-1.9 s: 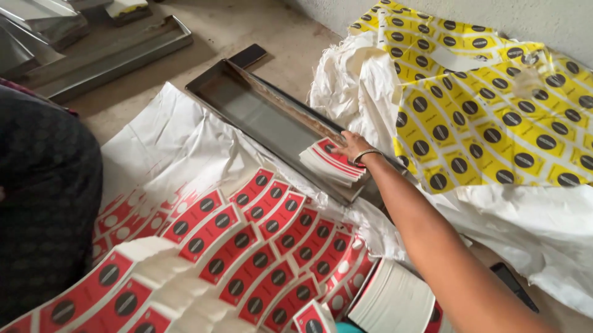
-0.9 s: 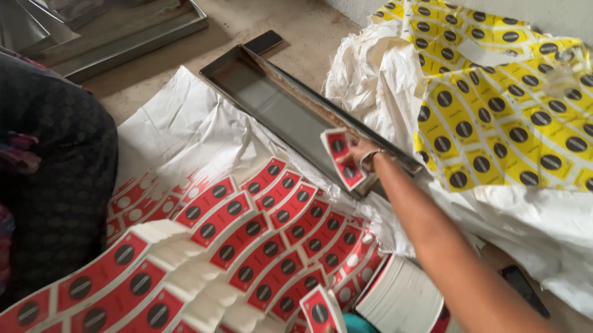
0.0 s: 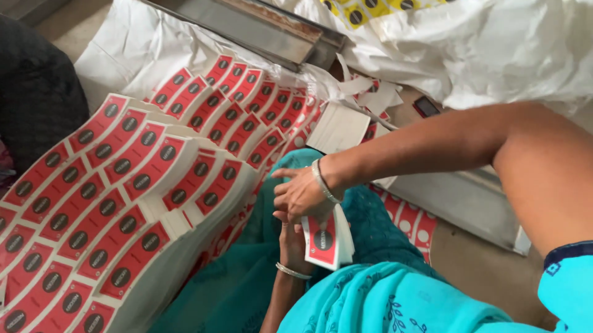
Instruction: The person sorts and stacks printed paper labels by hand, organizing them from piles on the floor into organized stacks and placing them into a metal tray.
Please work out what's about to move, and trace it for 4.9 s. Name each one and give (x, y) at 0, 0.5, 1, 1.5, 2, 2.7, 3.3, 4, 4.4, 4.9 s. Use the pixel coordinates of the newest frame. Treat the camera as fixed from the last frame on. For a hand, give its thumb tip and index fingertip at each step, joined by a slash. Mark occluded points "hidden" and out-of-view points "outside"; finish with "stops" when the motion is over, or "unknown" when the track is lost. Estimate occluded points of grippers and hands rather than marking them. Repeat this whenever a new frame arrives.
stack of red printed labels: (326, 236) (369, 191) (446, 199) (452, 189) (452, 198) (459, 203) (457, 200) (455, 203) (413, 182) (388, 182)
long row of labels stacked on edge: (352, 139) (352, 139) (352, 139) (352, 139) (352, 139) (351, 157) (351, 151) (351, 149) (354, 146) (356, 144)
left hand: (276, 212)/(304, 194) (354, 194)/(340, 175) (351, 220)/(351, 201) (357, 223)/(360, 203) (361, 217)/(362, 201) (388, 204)/(391, 198) (384, 184)/(390, 183) (376, 190)/(376, 184) (368, 186)/(374, 178) (365, 196)/(385, 167)
right hand: (330, 227)/(299, 225) (370, 236)/(364, 186) (447, 218)/(450, 183) (460, 192)/(461, 175) (452, 215)/(461, 186) (455, 220)/(464, 188) (453, 213)/(465, 184) (459, 219)/(465, 189) (406, 182)/(438, 178) (381, 199)/(407, 185)

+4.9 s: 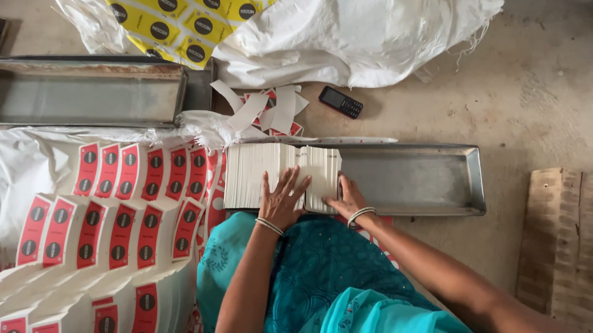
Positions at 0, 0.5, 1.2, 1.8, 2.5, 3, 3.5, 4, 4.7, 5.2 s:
long row of labels stacked on edge: (264, 177) (279, 175) (281, 177) (284, 178) (274, 176) (299, 175) (277, 176) stops
left hand: (305, 214)/(309, 177) (302, 199)/(298, 166) (298, 206)/(309, 177) (288, 207)/(277, 169) (282, 223)/(271, 203) (299, 319)/(286, 295) (103, 259)/(107, 251) (136, 211)/(138, 196) (128, 213)/(136, 206) (130, 212)/(134, 203)
right hand: (323, 202)/(342, 171) (317, 213)/(344, 166) (306, 212)/(329, 166) (328, 191)/(355, 163) (319, 201)/(329, 162) (323, 184)/(346, 150) (170, 205)/(174, 190) (161, 215)/(164, 204) (155, 221)/(161, 211) (148, 223)/(135, 202)

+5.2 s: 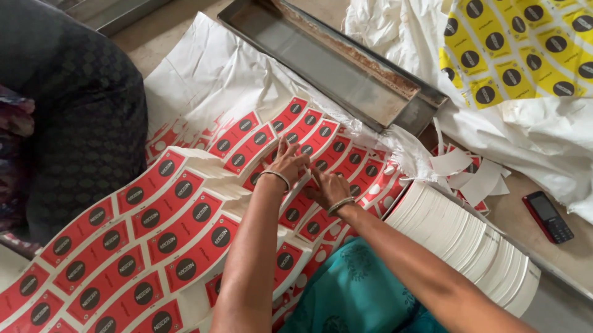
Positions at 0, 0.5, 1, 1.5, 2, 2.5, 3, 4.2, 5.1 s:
left hand: (303, 172)/(310, 167) (295, 169)/(303, 171) (310, 198)/(325, 167) (239, 290)/(255, 272) (236, 302)/(250, 269) (280, 280)/(303, 283) (232, 129)/(226, 126) (236, 126)/(221, 121) (229, 134)/(219, 121)
right hand: (305, 190)/(309, 167) (303, 197)/(311, 187) (318, 197)/(328, 181) (318, 210)/(301, 207) (324, 229)/(293, 227) (326, 188)/(333, 177) (263, 141)/(273, 128) (237, 144)/(240, 129) (230, 159)/(243, 148)

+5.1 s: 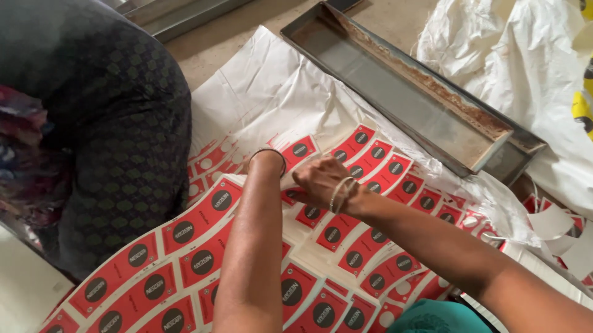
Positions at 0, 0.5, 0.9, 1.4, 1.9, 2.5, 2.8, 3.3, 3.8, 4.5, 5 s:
stack of red printed labels: (295, 187) (432, 231) (465, 283) outside outside outside outside outside outside outside outside
thin bunch of red labels: hidden hidden (367, 243) (367, 243) (371, 256) outside hidden hidden hidden hidden hidden
thin bunch of red labels: hidden hidden hidden hidden hidden hidden (394, 280) (363, 239) (367, 245) (431, 309) outside
left hand: (279, 158)/(269, 142) (334, 167)/(319, 140) (431, 256)/(433, 256) outside outside outside outside outside outside outside outside
right hand: (290, 194)/(305, 183) (461, 215)/(456, 210) (522, 293)/(489, 258) outside (389, 257)/(383, 245) outside (416, 281)/(412, 263) (377, 231)/(383, 219) (379, 227)/(381, 219) (457, 308)/(462, 297) outside

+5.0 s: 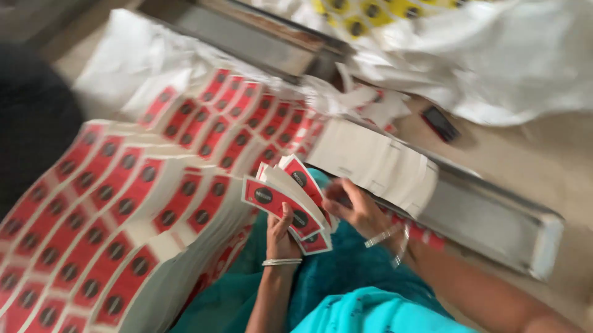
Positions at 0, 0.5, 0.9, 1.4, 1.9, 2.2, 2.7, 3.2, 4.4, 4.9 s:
long row of labels stacked on edge: (372, 166) (372, 166) (372, 166) (372, 166) (372, 166) (372, 166) (331, 151) (332, 153) (335, 147) (331, 146)
stack of red printed labels: (289, 203) (435, 185) (434, 183) (441, 194) (439, 188) (450, 185) (440, 190) (439, 194) (441, 193) (385, 178)
left hand: (283, 204)/(288, 190) (333, 218)/(332, 198) (327, 216)/(328, 198) (329, 219)/(332, 203) (328, 219)/(331, 206) (349, 212)/(355, 202) (379, 200)/(397, 194) (385, 205)/(390, 189) (371, 185)/(374, 175) (368, 188)/(377, 155)
right hand: (322, 207)/(322, 192) (430, 202)/(444, 176) (442, 192)/(438, 172) (448, 207)/(448, 180) (447, 189)/(447, 174) (450, 201)/(466, 177) (445, 209)/(458, 183) (445, 217)/(456, 188) (445, 211)/(459, 192) (372, 194)/(392, 191)

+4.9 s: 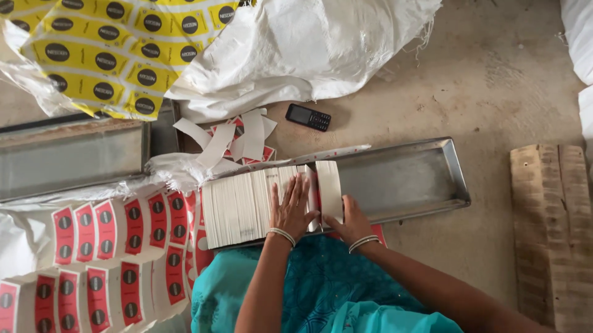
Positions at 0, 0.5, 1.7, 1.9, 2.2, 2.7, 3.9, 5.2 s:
long row of labels stacked on edge: (257, 205) (266, 209) (269, 204) (269, 201) (265, 194) (288, 179) (266, 196) (266, 196)
small stack of red printed labels: hidden hidden hidden hidden hidden hidden (148, 273) (130, 282)
left hand: (317, 215)/(306, 180) (313, 222)/(303, 186) (315, 226)/(324, 202) (316, 225)/(320, 198) (306, 267)/(295, 241) (278, 317)/(264, 296) (102, 277)/(106, 247) (112, 267)/(91, 241)
right hand: (324, 217)/(341, 198) (319, 240)/(333, 198) (336, 212)/(336, 182) (328, 204)/(331, 187) (328, 187)/(340, 173) (345, 158)/(356, 166) (143, 259)/(150, 242) (141, 272)/(137, 265)

